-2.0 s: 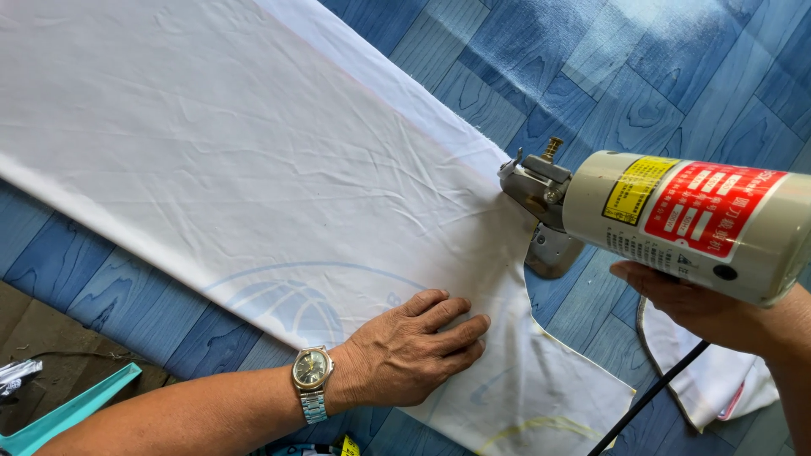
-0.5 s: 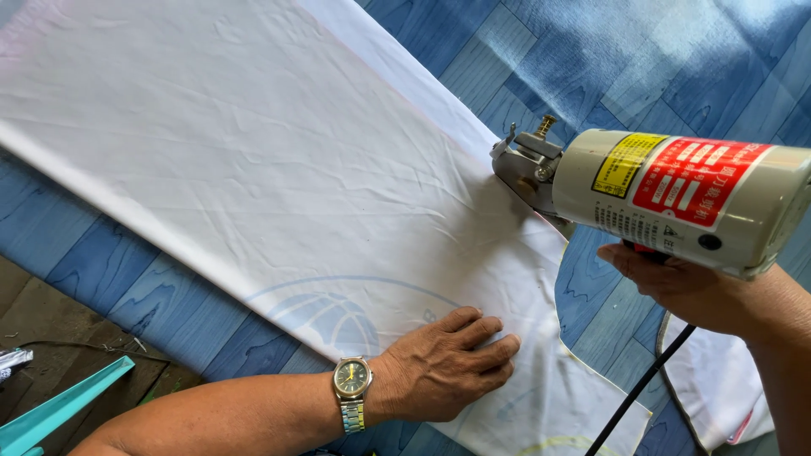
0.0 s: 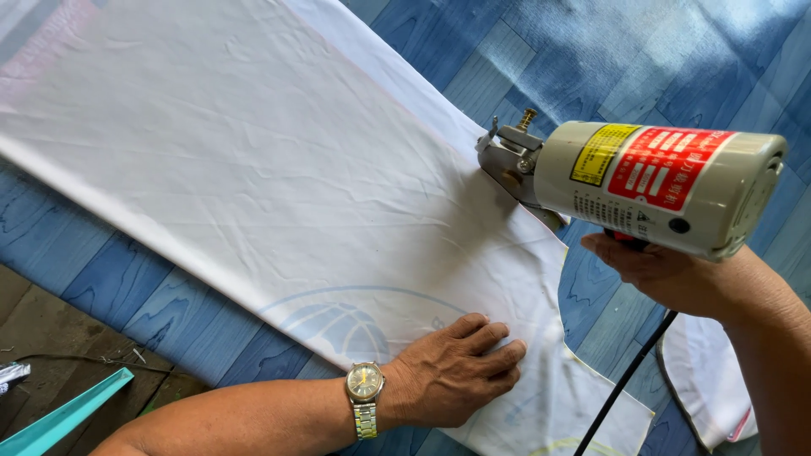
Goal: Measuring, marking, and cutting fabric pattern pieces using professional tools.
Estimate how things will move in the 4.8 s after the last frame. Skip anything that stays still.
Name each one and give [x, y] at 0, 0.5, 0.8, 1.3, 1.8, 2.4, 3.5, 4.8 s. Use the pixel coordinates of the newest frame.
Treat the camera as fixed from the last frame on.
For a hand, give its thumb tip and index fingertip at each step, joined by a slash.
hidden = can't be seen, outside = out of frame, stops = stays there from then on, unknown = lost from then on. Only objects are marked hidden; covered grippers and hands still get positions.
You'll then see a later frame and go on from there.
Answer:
electric rotary fabric cutter: [634, 185] [626, 152] [612, 141] [585, 105] [560, 88] [526, 52] [490, 20] outside
left hand: [487, 374]/[509, 369] [493, 372]/[504, 369] [496, 370]/[497, 370] [496, 371]/[493, 376] [498, 366]/[491, 376] [500, 364]/[489, 378] [127, 235]/[125, 198] [118, 220]/[122, 195]
right hand: [604, 255]/[604, 250] [609, 236]/[589, 219] [592, 226]/[573, 204] [550, 195]/[559, 190] [535, 183]/[529, 174] [518, 154]/[501, 138] [465, 122]/[481, 116] [382, 39]/[411, 45]

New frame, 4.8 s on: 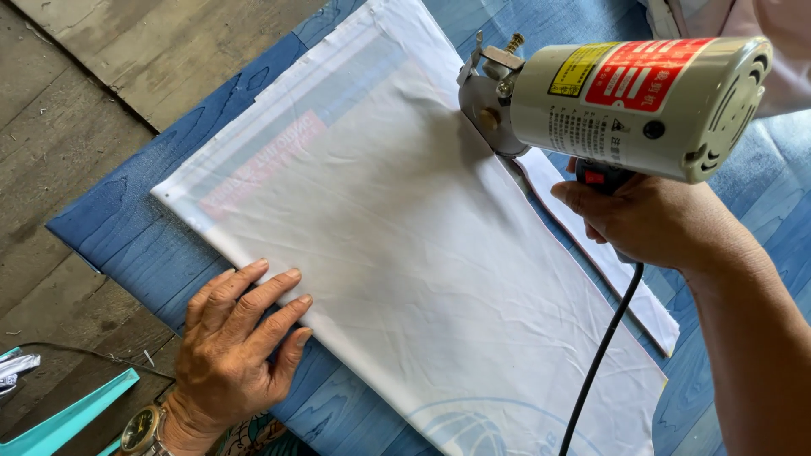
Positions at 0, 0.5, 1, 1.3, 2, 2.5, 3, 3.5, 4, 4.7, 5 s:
electric rotary fabric cutter: [608, 106] [589, 75] [577, 60] [558, 24] outside outside outside [605, 114] outside outside outside
left hand: [308, 327]/[308, 299] [308, 325]/[307, 299] [306, 325]/[307, 300] [305, 325]/[306, 299] [303, 323]/[307, 303] [298, 325]/[303, 300] [56, 182]/[71, 178] [73, 147]/[94, 144] [132, 74]/[138, 70] [145, 162]/[155, 155] [147, 158]/[154, 154]
right hand: [557, 192]/[587, 205] [542, 166]/[569, 180] [534, 153]/[558, 168] [517, 128]/[545, 157] [502, 104]/[531, 126] [454, 34]/[474, 30] outside [453, 242]/[490, 238] outside outside outside

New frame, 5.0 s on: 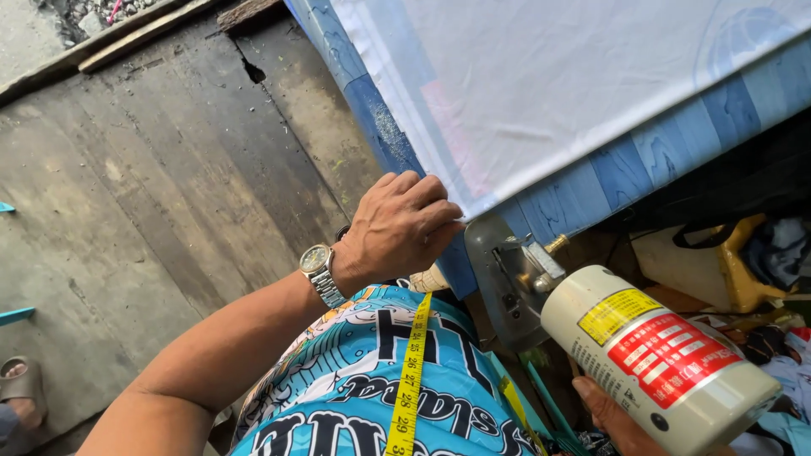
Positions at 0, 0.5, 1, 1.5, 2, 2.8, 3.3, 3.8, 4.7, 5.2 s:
electric rotary fabric cutter: [627, 342] [624, 334] [621, 319] [619, 313] [615, 307] [610, 289] [612, 267] [605, 232] [570, 159] [540, 96]
left hand: [459, 223]/[453, 220] [459, 221]/[446, 225] [454, 223]/[448, 230] [453, 222]/[445, 232] [451, 223]/[443, 233] [453, 232]/[449, 229] [454, 228]/[450, 229] [458, 233]/[454, 228] [459, 227]/[446, 230] [460, 229]/[444, 233]
right hand: [640, 367]/[654, 349] [619, 391]/[615, 362] [568, 395]/[574, 349] [577, 384]/[568, 347] [583, 385]/[561, 346] [567, 364]/[551, 327] [579, 344]/[554, 306] [536, 291]/[547, 290] [507, 227]/[519, 218] [481, 179]/[495, 169]

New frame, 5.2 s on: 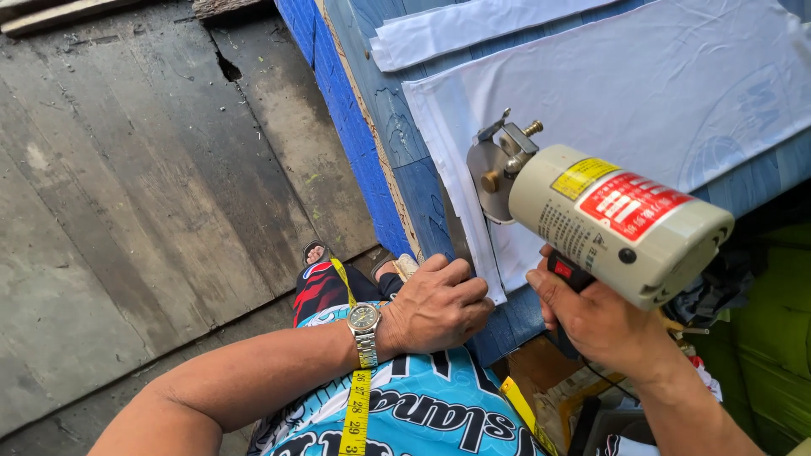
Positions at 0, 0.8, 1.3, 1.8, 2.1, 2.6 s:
electric rotary fabric cutter: [590, 213] [566, 126] [537, 65] [546, 60] [552, 64] [703, 70]
narrow white fabric strip: [456, 194] [453, 197] [450, 201] [455, 200] [463, 205] [481, 159]
left hand: [493, 308]/[477, 308] [487, 308]/[469, 318] [485, 310]/[468, 319] [486, 308]/[473, 315] [490, 310]/[479, 317] [361, 77]/[388, 95]
right hand: [529, 275]/[538, 263] [512, 203]/[513, 187] [487, 147]/[499, 141] [507, 146]/[502, 171] [513, 164]/[522, 173] [640, 177]/[639, 151]

